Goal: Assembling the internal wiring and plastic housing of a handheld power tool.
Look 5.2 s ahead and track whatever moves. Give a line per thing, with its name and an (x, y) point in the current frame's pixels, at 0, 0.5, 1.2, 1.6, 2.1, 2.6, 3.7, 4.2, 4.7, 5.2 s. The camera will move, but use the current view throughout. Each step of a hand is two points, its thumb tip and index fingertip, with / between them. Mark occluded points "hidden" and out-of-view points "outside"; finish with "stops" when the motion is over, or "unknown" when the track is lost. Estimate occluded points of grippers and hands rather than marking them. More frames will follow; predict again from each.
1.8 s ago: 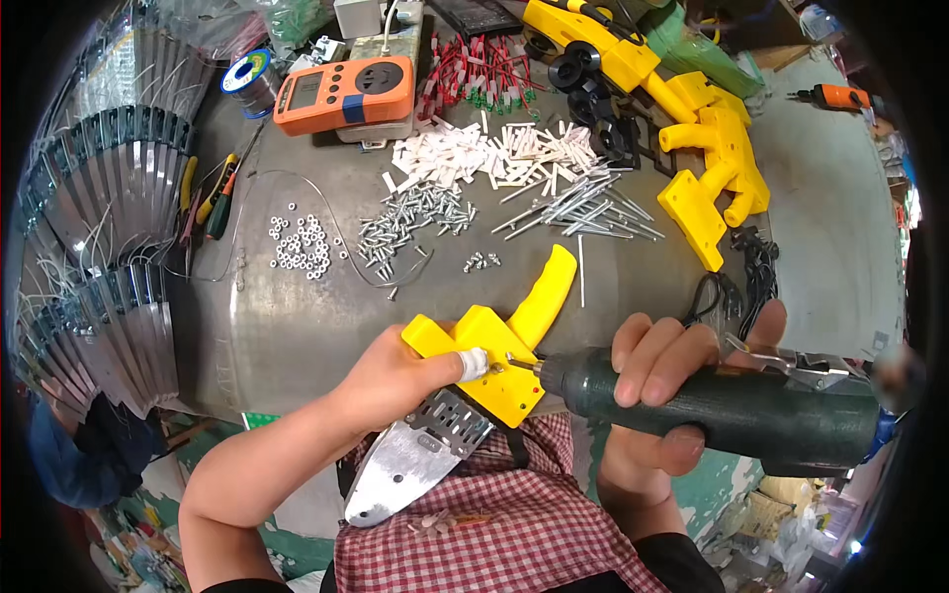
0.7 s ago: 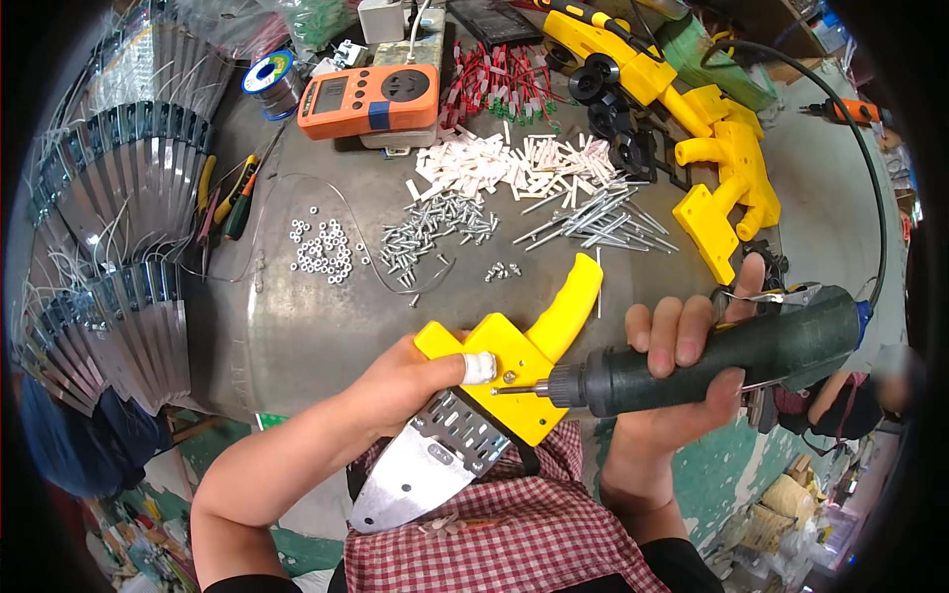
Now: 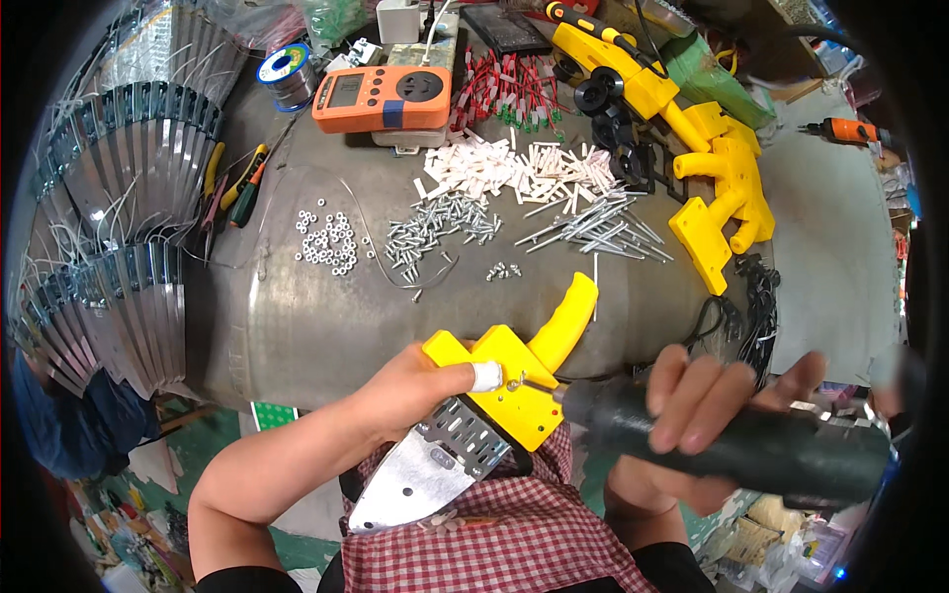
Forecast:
dark green electric screwdriver: (734, 437) (716, 274) (710, 219) (714, 229) (710, 210) (709, 210) (733, 390) (724, 416) (730, 437) (738, 443)
left hand: (497, 374)/(505, 362) (507, 380)/(502, 367) (505, 391)/(501, 376) (508, 392)/(506, 376) (508, 397)/(505, 378) (508, 396)/(506, 378) (493, 363)/(513, 352) (505, 375)/(510, 363) (507, 368)/(505, 361) (506, 382)/(503, 374)
right hand: (720, 529)/(812, 344) (711, 260)/(750, 203) (655, 196)/(714, 150) (680, 200)/(739, 157) (670, 188)/(711, 138) (667, 190)/(712, 139) (734, 462)/(802, 262) (660, 462)/(740, 334) (673, 485)/(750, 353) (637, 499)/(749, 370)

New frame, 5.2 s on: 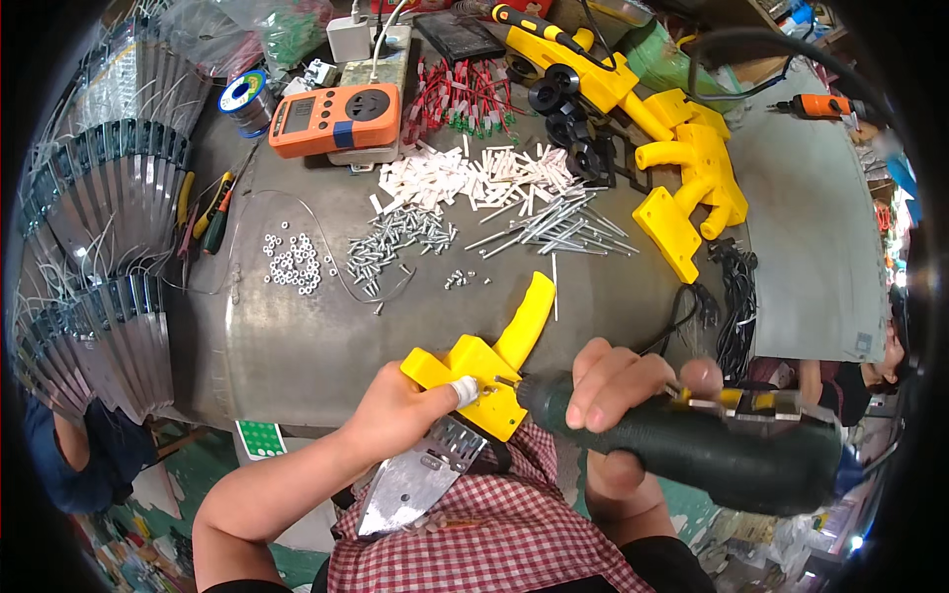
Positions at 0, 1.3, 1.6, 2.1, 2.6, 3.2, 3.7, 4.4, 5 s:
dark green electric screwdriver: (694, 440) (702, 365) (694, 375) (693, 379) (681, 279) (658, 256) (659, 256) (676, 265) (711, 366)
left hand: (473, 387)/(471, 379) (463, 380)/(465, 358) (458, 376)/(464, 358) (462, 375)/(468, 359) (475, 390)/(469, 374) (474, 385)/(474, 365) (475, 385)/(473, 365) (467, 372)/(470, 352) (457, 367)/(472, 354)
right hand: (594, 498)/(700, 367) (726, 390)/(748, 269) (722, 409)/(747, 277) (703, 410)/(736, 282) (651, 264)/(696, 206) (613, 246)/(660, 181) (622, 248)/(661, 185) (635, 258)/(682, 182) (719, 417)/(761, 246)

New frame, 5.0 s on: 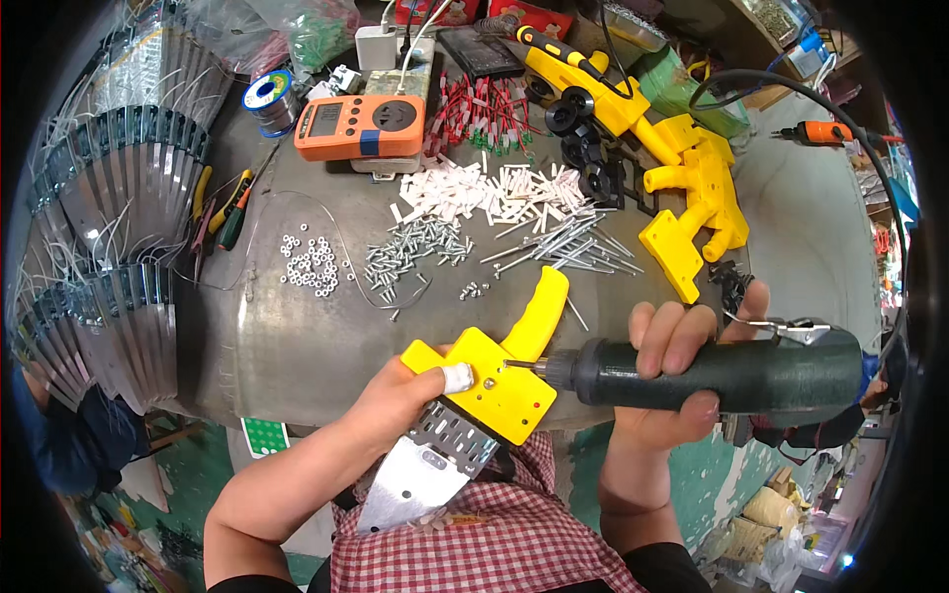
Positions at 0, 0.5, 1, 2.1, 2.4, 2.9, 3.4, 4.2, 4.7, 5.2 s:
dark green electric screwdriver: (716, 375) (697, 398) (680, 471) (689, 287) (669, 267) (676, 264) (702, 371) (680, 361) (672, 473) (681, 475)
left hand: (470, 372)/(483, 362) (471, 372)/(481, 360) (483, 381)/(484, 371) (479, 391)/(477, 390) (483, 392)/(479, 386) (483, 388)/(480, 379) (462, 360)/(473, 355) (463, 365)/(473, 355) (476, 370)/(478, 374) (478, 370)/(478, 376)
right hand: (724, 420)/(763, 267) (692, 458)/(750, 284) (598, 508)/(673, 396) (650, 275)/(689, 220) (631, 254)/(681, 205) (630, 255)/(684, 200) (744, 391)/(746, 254) (705, 370)/(702, 267) (626, 512)/(712, 396) (595, 522)/(646, 411)

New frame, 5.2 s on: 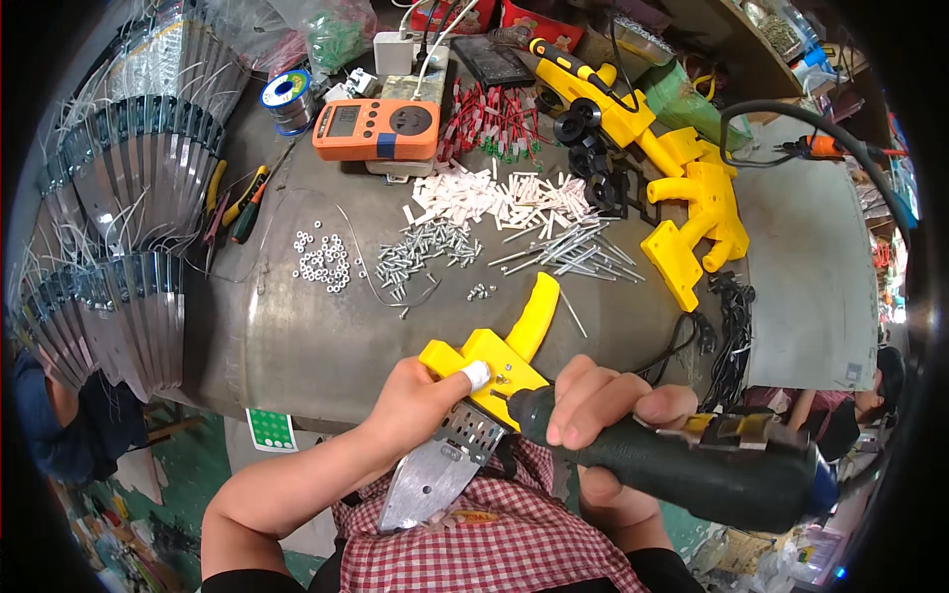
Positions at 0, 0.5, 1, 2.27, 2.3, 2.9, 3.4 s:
dark green electric screwdriver: (679, 460) (745, 370) (762, 266) (712, 285) stops
yellow tool body with metal heating plate: (482, 394) (490, 397) (477, 393) (436, 379) stops
left hand: (483, 370)/(482, 376) (485, 378)/(477, 377) (440, 431)/(480, 386) (488, 433)/(505, 395) (487, 436)/(505, 395) (481, 443)/(497, 406) (469, 448)/(490, 392)
right hand: (596, 511)/(646, 404) (748, 377)/(746, 303) (741, 283)/(773, 267) (577, 394)/(574, 374) (578, 394)/(575, 374) (521, 397)/(508, 381) (511, 389)/(510, 371)

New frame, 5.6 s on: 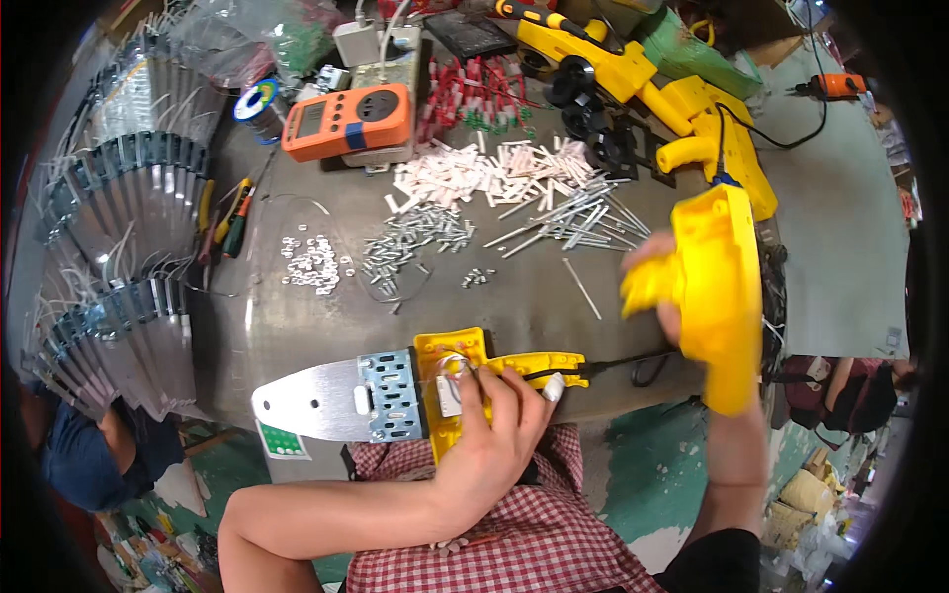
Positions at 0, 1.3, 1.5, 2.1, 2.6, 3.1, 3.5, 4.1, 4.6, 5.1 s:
yellow tool body with metal heating plate: (442, 388) (419, 417) (406, 417) (409, 394) (409, 386) stops
yellow plastic housing cover: (716, 289) (466, 404) (455, 405) (459, 373) (453, 367) stops
left hand: (515, 426)/(540, 380) (450, 412)/(443, 341) (438, 414)/(434, 340) (431, 372)/(423, 309) (369, 257)/(378, 234) (391, 309)/(394, 275) (405, 349)/(409, 314) (397, 357)/(418, 315) (391, 350)/(414, 317) (419, 276)/(435, 259)
right hand: (655, 287)/(648, 250) (525, 403)/(511, 358) (526, 402)/(511, 364) (476, 265)/(470, 256) (501, 221)/(498, 215) (496, 235)/(491, 223) (472, 324)/(467, 312) (453, 437)/(417, 402) (494, 238)/(488, 230) (504, 374)/(495, 356)

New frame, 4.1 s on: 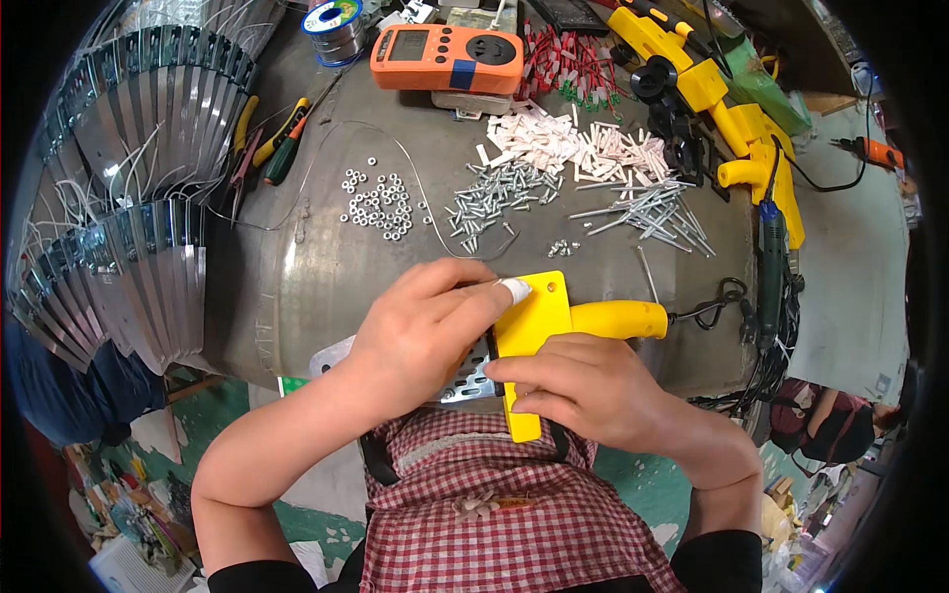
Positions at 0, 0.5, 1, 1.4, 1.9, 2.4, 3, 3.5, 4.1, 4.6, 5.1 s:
yellow tool body with metal heating plate: (482, 371) (482, 371) (482, 371) (482, 371) (482, 371) (482, 371) (512, 333) (518, 330) (578, 364) stops
yellow plastic housing cover: (537, 329) (537, 329) (537, 329) (537, 329) (537, 329) (537, 329) (567, 323) (560, 316) (603, 353) stops
long steel bolt: (648, 274) (648, 274) (648, 274) (648, 274) (648, 274) (648, 274) (648, 274) (640, 262) (618, 375) (604, 388) (577, 384)
left hand: (470, 323)/(515, 281) (465, 314)/(507, 282) (498, 239)/(520, 225) (473, 229)/(494, 198) (465, 274)/(469, 242) (624, 290)/(632, 272) (605, 350)/(647, 312) (619, 354)/(627, 309) (580, 203)/(594, 186) (580, 277)/(617, 244) (556, 311)/(615, 292)
right hand: (523, 414)/(495, 375) (575, 214)/(572, 206) (587, 352)/(581, 334) (573, 391)/(578, 376) (547, 216)/(545, 206) (640, 346)/(651, 331) (633, 353)/(643, 338) (649, 275)/(653, 262) (635, 385)/(641, 374) (614, 396)/(627, 381) (594, 412)/(602, 394)

